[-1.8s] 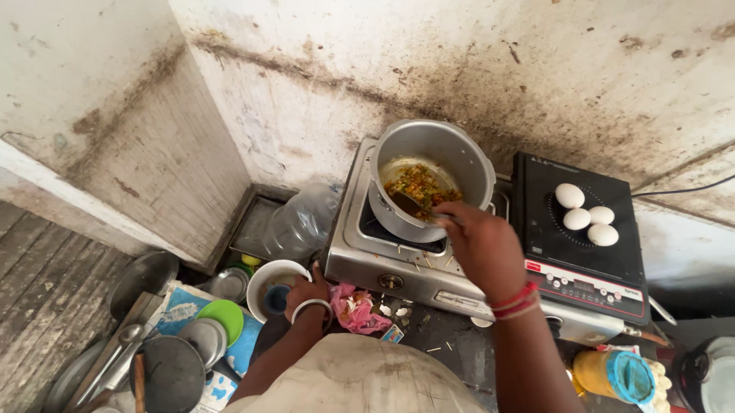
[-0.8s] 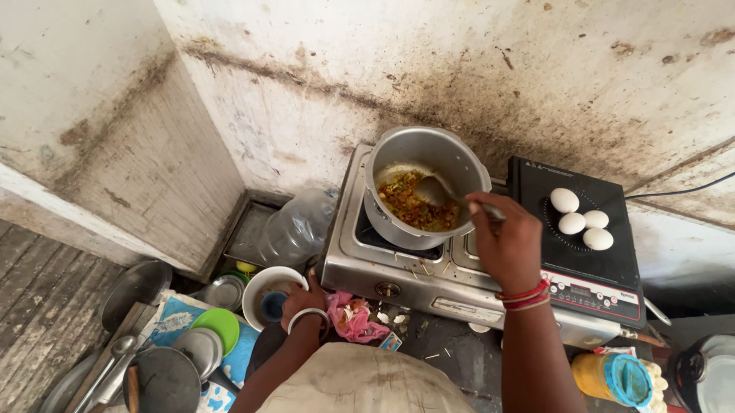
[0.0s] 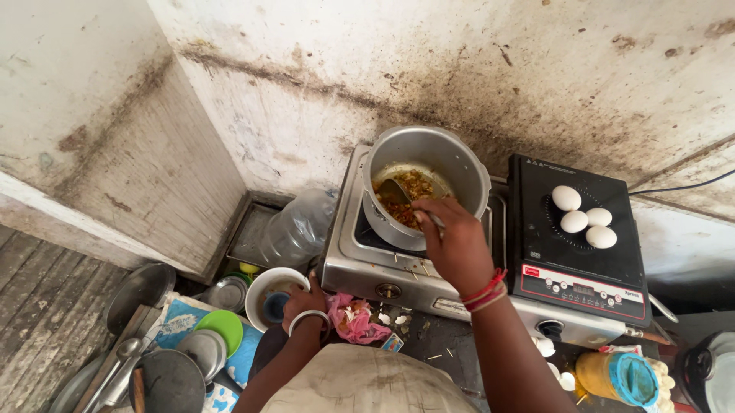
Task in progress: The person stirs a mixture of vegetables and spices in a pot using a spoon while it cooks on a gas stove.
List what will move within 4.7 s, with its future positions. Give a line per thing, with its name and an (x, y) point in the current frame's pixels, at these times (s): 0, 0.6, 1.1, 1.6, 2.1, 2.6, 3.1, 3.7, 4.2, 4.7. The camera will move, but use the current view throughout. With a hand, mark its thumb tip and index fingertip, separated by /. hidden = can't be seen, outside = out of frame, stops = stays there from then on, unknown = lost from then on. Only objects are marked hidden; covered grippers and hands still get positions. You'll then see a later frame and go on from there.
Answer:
metal spoon: (405, 198) (429, 192) (417, 199) (419, 205) (418, 202) (418, 204) (416, 216) (431, 199) (425, 213) (419, 210)
right hand: (424, 212)/(420, 201) (444, 195)/(442, 189) (431, 207)/(428, 199) (433, 214)/(429, 204) (436, 217)/(432, 207) (438, 218)/(435, 209) (440, 223)/(437, 213) (449, 212)/(445, 202) (442, 222)/(439, 212) (436, 225)/(432, 216)

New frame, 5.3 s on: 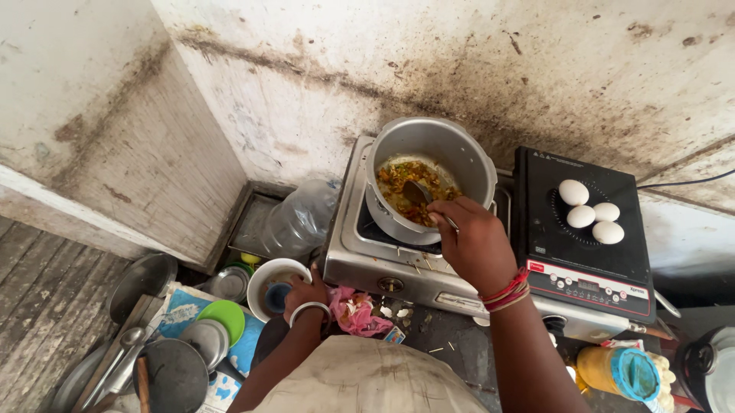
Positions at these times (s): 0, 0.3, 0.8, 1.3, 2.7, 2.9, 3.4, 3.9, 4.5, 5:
metal spoon: (425, 202) (433, 189) (427, 193) (423, 201) (421, 205) (418, 203) (420, 210) (436, 166) (434, 176) (441, 192)
right hand: (436, 215)/(434, 206) (444, 209)/(441, 200) (439, 211)/(436, 201) (434, 212)/(431, 203) (432, 217)/(430, 211) (427, 216)/(425, 211) (440, 212)/(437, 205) (450, 172)/(447, 167) (454, 193)/(448, 184) (460, 210)/(454, 199)

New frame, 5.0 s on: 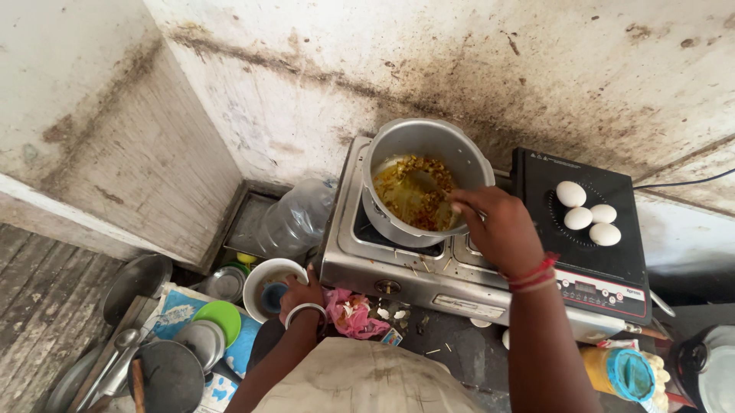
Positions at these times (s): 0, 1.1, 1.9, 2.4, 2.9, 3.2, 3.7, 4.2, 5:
metal spoon: (439, 192) (441, 173) (422, 177) (446, 183) (438, 201) (468, 195) (434, 224) (406, 180) (408, 185)
right hand: (458, 210)/(452, 199) (453, 182)/(449, 179) (437, 190)/(431, 182) (462, 197)/(455, 189) (459, 210)/(454, 200) (473, 197)/(471, 193) (463, 227)/(452, 219) (425, 188)/(421, 183) (433, 188)/(427, 179)

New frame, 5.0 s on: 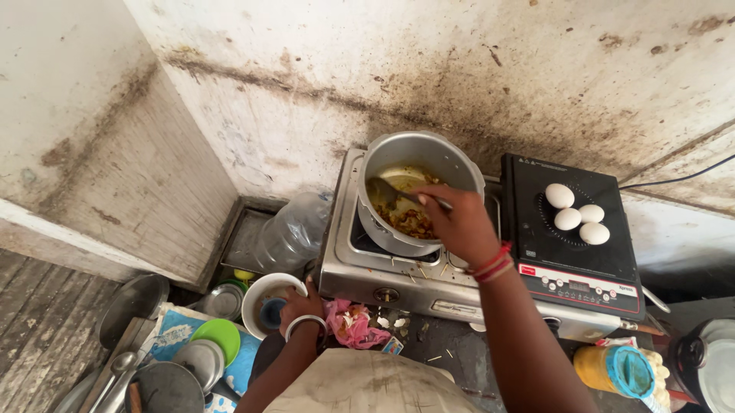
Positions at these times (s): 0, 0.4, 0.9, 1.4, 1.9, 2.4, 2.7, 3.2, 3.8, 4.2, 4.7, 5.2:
metal spoon: (402, 195) (416, 179) (446, 205) (444, 206) (442, 198) (449, 208) (450, 210) (431, 195) (405, 210) (412, 217) (435, 179) (410, 203)
right hand: (426, 197)/(421, 188) (447, 206)/(428, 192) (489, 216)/(461, 216) (458, 201)/(440, 202) (443, 194)/(431, 193) (462, 174)/(457, 181) (461, 182)/(454, 198) (463, 185)/(450, 192) (435, 229)/(425, 220) (431, 220)/(429, 213) (448, 183)/(448, 175) (430, 206)/(426, 198)

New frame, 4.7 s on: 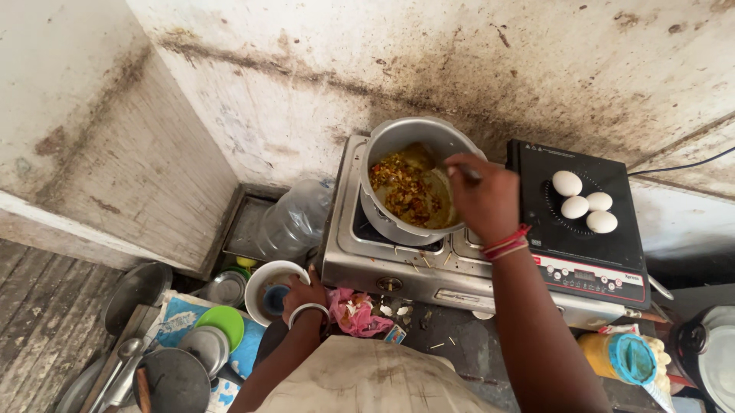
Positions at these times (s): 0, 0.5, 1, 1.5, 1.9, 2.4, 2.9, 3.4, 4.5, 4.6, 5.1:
metal spoon: (440, 164) (413, 189) (428, 164) (428, 190) (451, 183) (445, 188) (461, 206) (475, 191) (454, 196) stops
right hand: (453, 167)/(453, 160) (434, 191)/(430, 183) (447, 175)/(443, 168) (450, 190)/(447, 185) (469, 189)/(467, 180) (469, 197)/(466, 188) (487, 219)/(481, 208) (492, 201)/(490, 191) (468, 205)/(463, 197) (467, 207)/(463, 199) (457, 209)/(454, 204)

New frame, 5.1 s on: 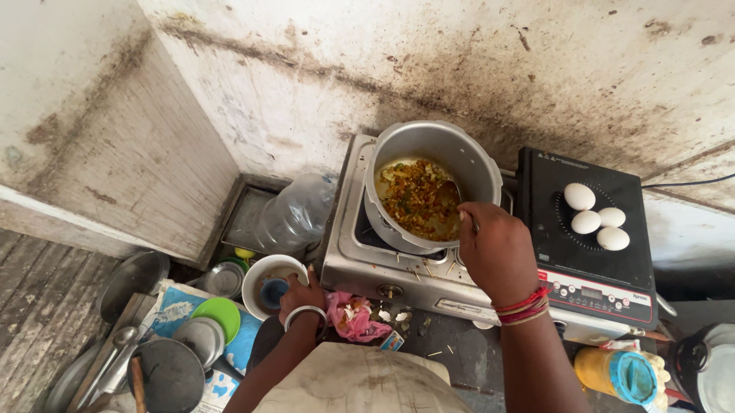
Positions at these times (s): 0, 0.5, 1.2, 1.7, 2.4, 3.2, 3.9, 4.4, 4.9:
metal spoon: (457, 203) (456, 204) (470, 190) (458, 199) (455, 200) (468, 194) (450, 205) (437, 198) (468, 195)
right hand: (464, 214)/(461, 209) (464, 214)/(460, 208) (480, 202)/(475, 193) (469, 215)/(466, 203) (467, 218)/(464, 206) (483, 213)/(480, 203) (464, 224)/(457, 216) (457, 223)/(440, 210) (481, 203)/(480, 191)

